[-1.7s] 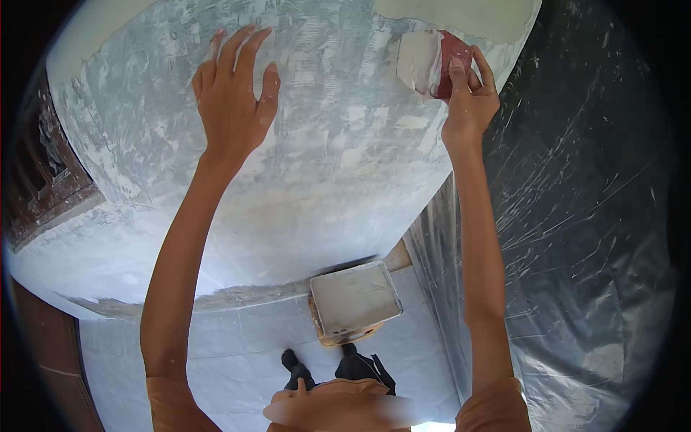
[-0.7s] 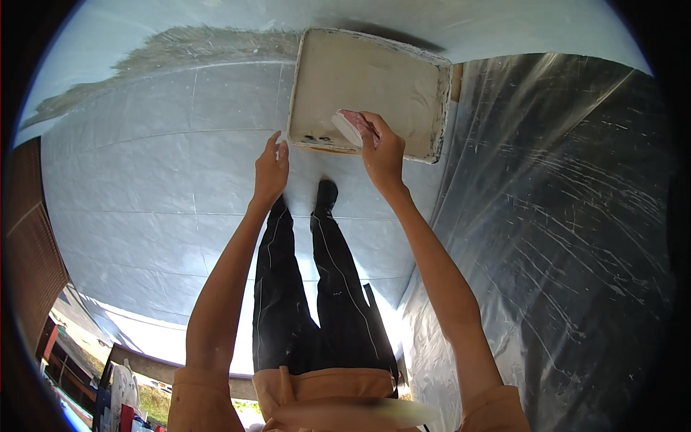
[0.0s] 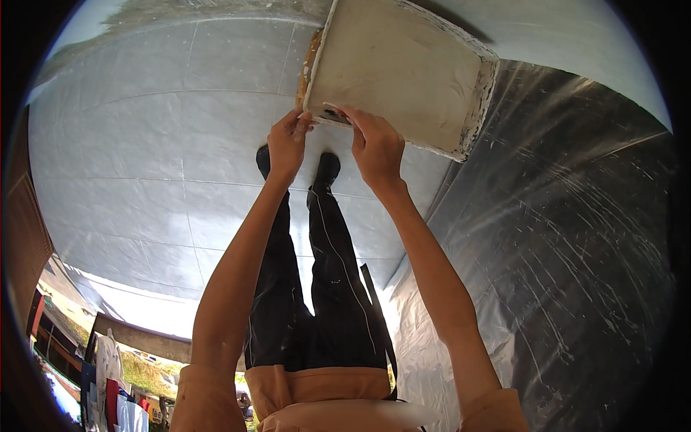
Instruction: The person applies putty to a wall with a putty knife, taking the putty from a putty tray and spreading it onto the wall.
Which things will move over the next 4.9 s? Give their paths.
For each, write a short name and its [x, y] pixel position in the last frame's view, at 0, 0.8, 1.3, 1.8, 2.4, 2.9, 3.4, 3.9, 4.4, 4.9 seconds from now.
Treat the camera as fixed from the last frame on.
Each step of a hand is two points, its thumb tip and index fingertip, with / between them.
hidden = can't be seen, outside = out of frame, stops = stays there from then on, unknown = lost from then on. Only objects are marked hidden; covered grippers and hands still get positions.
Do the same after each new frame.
red putty knife: [339, 112] [352, 106] [384, 88] hidden hidden hidden hidden hidden hidden hidden
left hand: [311, 111]/[307, 105] [312, 111]/[308, 106] [283, 104]/[280, 95] unknown
right hand: [356, 120]/[344, 107] [361, 103]/[351, 92] [400, 76]/[394, 64] unknown

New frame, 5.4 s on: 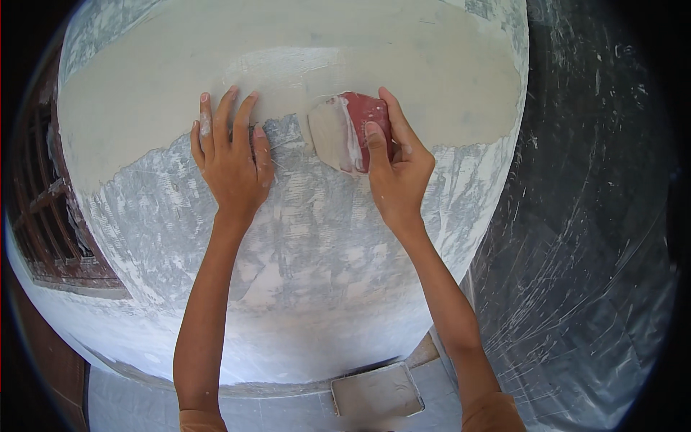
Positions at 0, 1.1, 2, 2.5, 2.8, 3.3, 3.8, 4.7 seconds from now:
red putty knife: [349, 132] [351, 142] [439, 118] [364, 99] [425, 101] [356, 122] [346, 131] [362, 120]
right hand: [385, 123]/[399, 94] [387, 137]/[400, 108] [447, 113]/[458, 93] [394, 92]/[406, 68] [428, 94]/[439, 74] [396, 110]/[408, 84] [382, 122]/[392, 96] [380, 111]/[390, 87]

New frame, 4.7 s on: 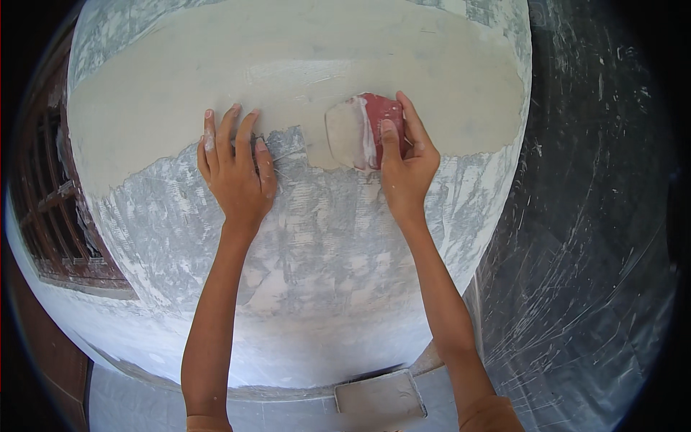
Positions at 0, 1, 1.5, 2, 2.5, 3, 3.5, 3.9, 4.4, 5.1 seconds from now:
red putty knife: [365, 131] [374, 119] [352, 144] [366, 140] [376, 115] [408, 108] [417, 135] [354, 146] [444, 168] [386, 370]
right hand: [382, 122]/[393, 98] [401, 113]/[409, 88] [384, 135]/[394, 109] [396, 134]/[407, 110] [405, 109]/[415, 86] [429, 102]/[439, 84] [433, 128]/[445, 109] [379, 140]/[389, 114] [467, 165]/[480, 142] [395, 365]/[396, 355]

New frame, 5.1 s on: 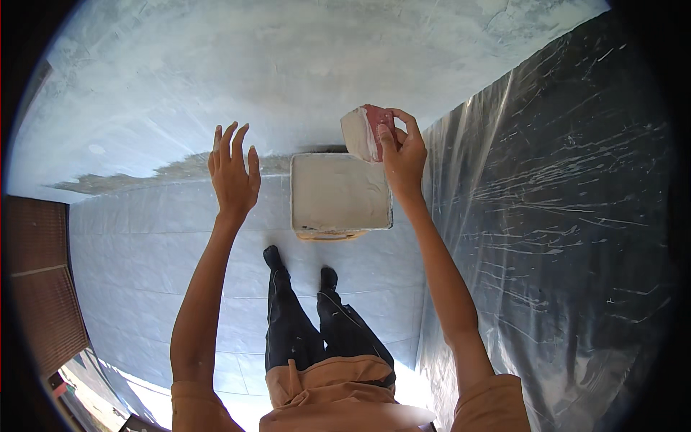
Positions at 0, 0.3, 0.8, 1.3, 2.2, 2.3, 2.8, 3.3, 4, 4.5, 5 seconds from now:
red putty knife: [367, 133] [345, 207] [325, 214] [315, 219] [315, 226] [316, 225] [332, 181] outside hidden hidden hidden
left hand: [250, 148]/[245, 125] [278, 222]/[271, 207] [292, 228]/[286, 221] [295, 228]/[295, 224] [296, 229]/[295, 225] [295, 229]/[295, 226] [268, 188]/[269, 181] [184, 8]/outside unknown
right hand: [383, 127]/[389, 114] [352, 202]/[351, 194] [331, 214]/[326, 207] [325, 219]/[317, 212] [322, 222]/[315, 219] [323, 221]/[315, 217] [341, 172]/[337, 167] outside unknown

